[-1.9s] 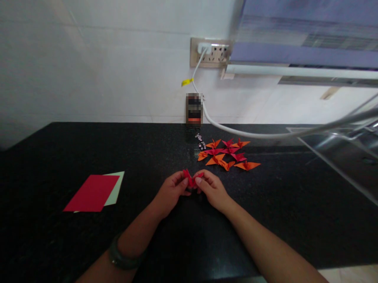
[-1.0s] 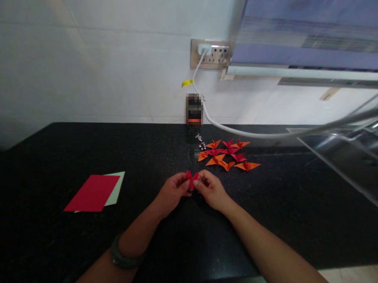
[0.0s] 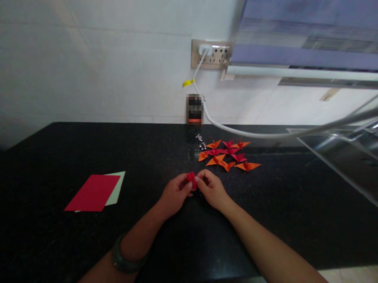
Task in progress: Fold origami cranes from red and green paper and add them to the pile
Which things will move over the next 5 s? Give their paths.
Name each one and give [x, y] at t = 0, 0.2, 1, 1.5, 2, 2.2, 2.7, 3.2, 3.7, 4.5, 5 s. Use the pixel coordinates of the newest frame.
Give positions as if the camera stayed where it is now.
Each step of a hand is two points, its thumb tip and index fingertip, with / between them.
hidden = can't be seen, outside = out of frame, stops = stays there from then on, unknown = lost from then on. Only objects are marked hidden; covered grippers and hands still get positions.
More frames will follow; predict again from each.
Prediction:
left hand: [195, 183]/[196, 180] [195, 182]/[196, 181] [195, 182]/[195, 180] [192, 180]/[191, 179] [195, 183]/[193, 180] [194, 182]/[191, 182] [194, 182]/[190, 181] [196, 185]/[191, 179] [197, 183]/[190, 183] [192, 176]/[190, 185] [200, 184]/[194, 182]
right hand: [196, 178]/[197, 183] [195, 179]/[197, 184] [193, 183]/[195, 184] [191, 185]/[192, 186] [195, 181]/[195, 182] [195, 181]/[195, 182] [194, 180]/[196, 176] [194, 182]/[198, 184] [190, 189]/[194, 188] [191, 186]/[197, 190] [196, 179]/[200, 185]

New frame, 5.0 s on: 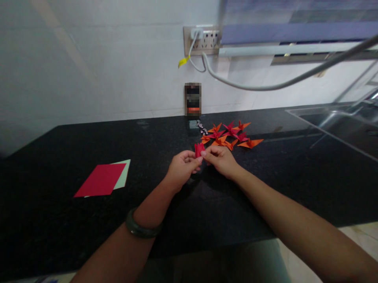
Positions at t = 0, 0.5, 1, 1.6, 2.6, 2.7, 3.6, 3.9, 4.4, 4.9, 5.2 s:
left hand: [205, 158]/[198, 159] [202, 158]/[202, 161] [200, 157]/[201, 163] [199, 159]/[200, 160] [199, 161]/[200, 160] [198, 161]/[200, 160] stops
right hand: [200, 153]/[205, 161] [201, 152]/[203, 157] [200, 154]/[202, 155] [201, 153]/[204, 150] [200, 160]/[202, 160] [200, 160]/[202, 161] [198, 163]/[194, 165] [203, 148]/[206, 153] [204, 149]/[202, 154] [205, 147]/[203, 154] [202, 153]/[199, 152]

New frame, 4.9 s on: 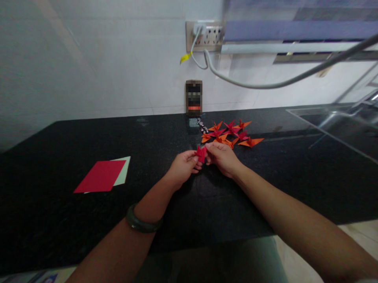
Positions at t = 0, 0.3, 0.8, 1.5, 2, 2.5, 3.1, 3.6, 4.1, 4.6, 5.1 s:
right hand: [206, 145]/[204, 152] [203, 150]/[200, 149] [201, 152]/[199, 150] [201, 153]/[203, 151] [202, 149]/[204, 152] [200, 151]/[204, 154] [202, 154]/[201, 153] [203, 155]/[199, 154] [202, 158]/[200, 156] [202, 159]/[200, 157] [197, 158]/[199, 157]

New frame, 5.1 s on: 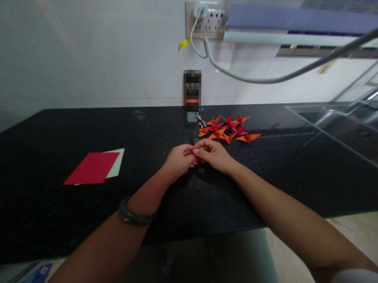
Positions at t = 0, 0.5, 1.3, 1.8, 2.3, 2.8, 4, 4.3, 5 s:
red origami crane: [195, 153] [196, 154] [200, 147] [218, 141] [224, 143] [225, 141] [240, 132] stops
left hand: [197, 156]/[200, 154] [193, 157]/[198, 152] [192, 145]/[195, 146] [192, 145]/[196, 147] [192, 144]/[194, 146] [185, 141]/[187, 143] [186, 141]/[188, 143] [187, 141]/[189, 143] [187, 144]/[190, 146]
right hand: [193, 152]/[195, 151] [198, 151]/[194, 150] [203, 144]/[200, 144] [222, 141]/[216, 141] [196, 155]/[194, 160] [214, 142]/[224, 136] [238, 137]/[238, 139] [237, 139]/[238, 137] [209, 141]/[207, 144]

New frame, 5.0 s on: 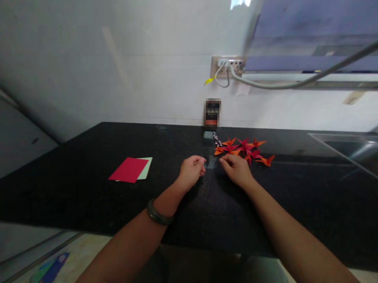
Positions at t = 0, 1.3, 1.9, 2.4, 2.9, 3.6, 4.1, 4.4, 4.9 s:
red paper sheet: [129, 170] [113, 218] [199, 176] [202, 166] [205, 167] [197, 167] [203, 165] stops
left hand: [204, 160]/[206, 163] [105, 241]/[122, 221] [196, 171]/[198, 174] [196, 161]/[198, 159] [202, 162]/[202, 159] [197, 160]/[201, 160] [203, 162]/[206, 160] stops
right hand: [223, 160]/[221, 163] [221, 163]/[221, 166] [213, 171]/[209, 169] [217, 168]/[212, 169] [215, 160]/[217, 154] [210, 177]/[207, 173] [212, 165]/[213, 172] [212, 165]/[214, 172] [212, 163]/[213, 169]

